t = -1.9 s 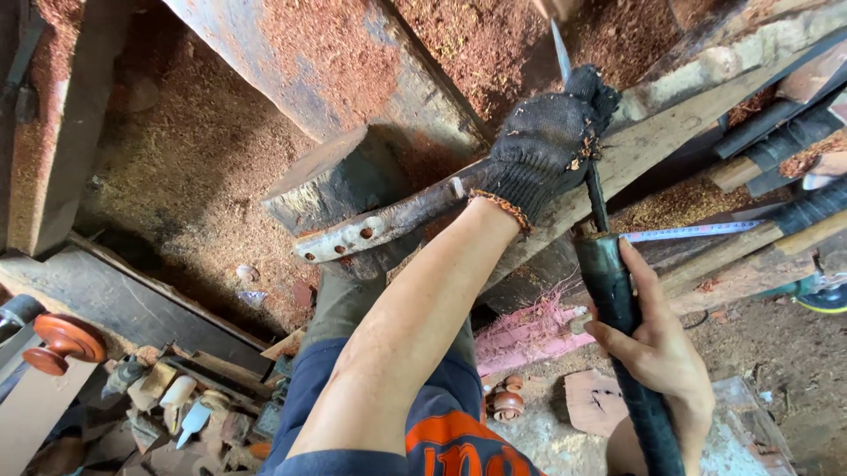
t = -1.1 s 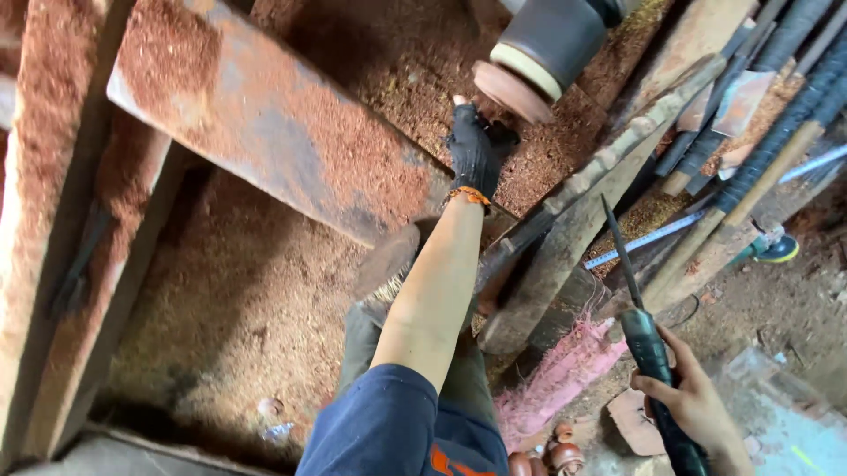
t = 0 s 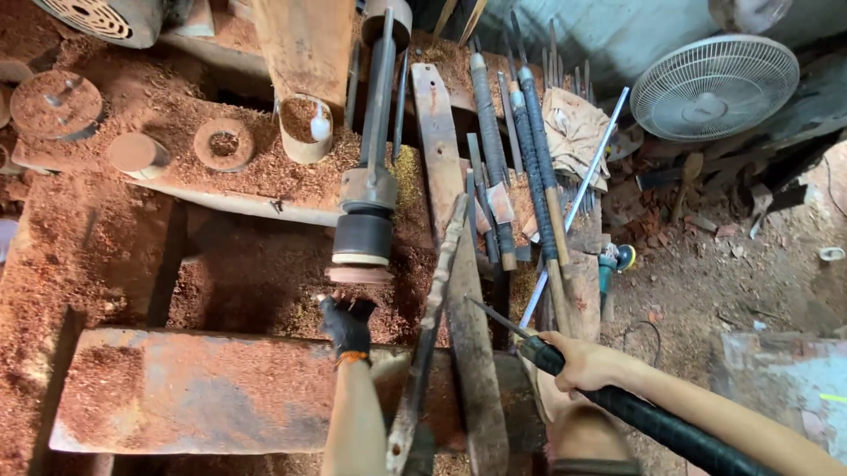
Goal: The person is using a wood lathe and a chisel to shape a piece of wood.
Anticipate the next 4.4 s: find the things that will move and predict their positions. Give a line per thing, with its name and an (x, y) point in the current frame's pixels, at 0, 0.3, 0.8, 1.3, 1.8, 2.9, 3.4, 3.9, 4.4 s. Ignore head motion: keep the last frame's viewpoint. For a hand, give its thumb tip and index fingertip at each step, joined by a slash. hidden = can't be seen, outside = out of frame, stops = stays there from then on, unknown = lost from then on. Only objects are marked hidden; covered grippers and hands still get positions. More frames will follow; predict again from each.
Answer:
long chisel with dark wrapped handle: (545, 354) (572, 339) (627, 218) (562, 217) (505, 262) (419, 306) stops
left hand: (328, 297)/(343, 288) (383, 315)/(393, 314) unknown
right hand: (565, 385)/(539, 336) (596, 364)/(574, 323) (661, 214)/(614, 209) (596, 231)/(554, 208) (556, 270)/(510, 257) (461, 330)/(413, 294) stops

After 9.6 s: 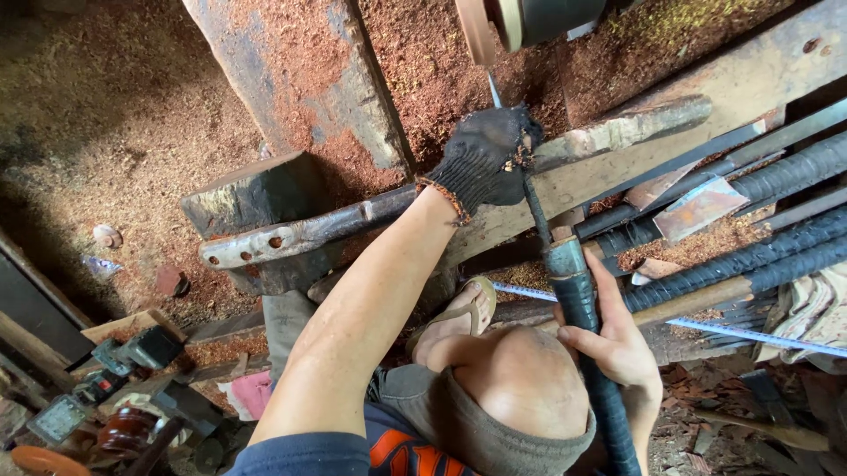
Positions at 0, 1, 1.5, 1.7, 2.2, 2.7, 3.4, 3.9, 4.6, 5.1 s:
left hand: (518, 152)/(510, 155) (512, 165)/(507, 151) stops

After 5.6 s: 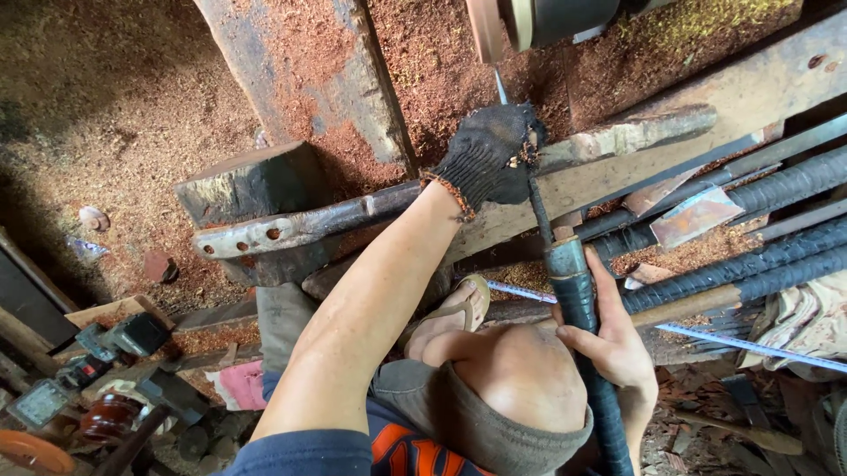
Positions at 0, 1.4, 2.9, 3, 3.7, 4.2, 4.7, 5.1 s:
left hand: (518, 165)/(519, 147) (506, 173)/(502, 157) (508, 164)/(511, 149) (506, 167)/(507, 151) stops

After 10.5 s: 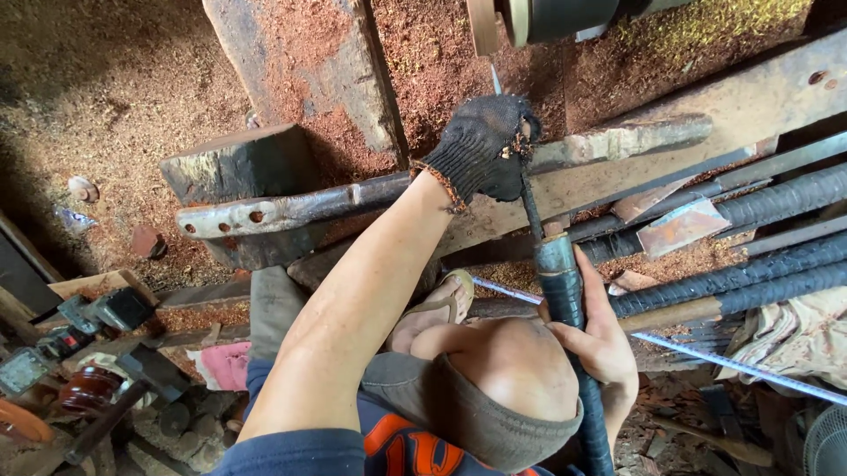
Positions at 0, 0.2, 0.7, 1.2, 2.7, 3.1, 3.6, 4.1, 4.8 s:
long chisel with dark wrapped handle: (555, 262) (557, 261) (562, 261) (556, 260) (560, 256) (552, 260) (551, 263) (558, 263) (572, 269)
left hand: (503, 173)/(501, 155) (508, 166)/(501, 154) (514, 165)/(507, 153) (506, 166)/(505, 152) (499, 174)/(499, 154) (501, 171)/(503, 153) (502, 172)/(503, 152) (509, 179)/(511, 151) (515, 185)/(512, 166)
right hand: (550, 331)/(574, 250) (551, 332)/(573, 250) (557, 331)/(578, 249) (550, 330)/(572, 247) (554, 327)/(576, 242) (545, 328)/(569, 247) (542, 330)/(564, 249) (555, 336)/(575, 252) (570, 338)/(584, 256)

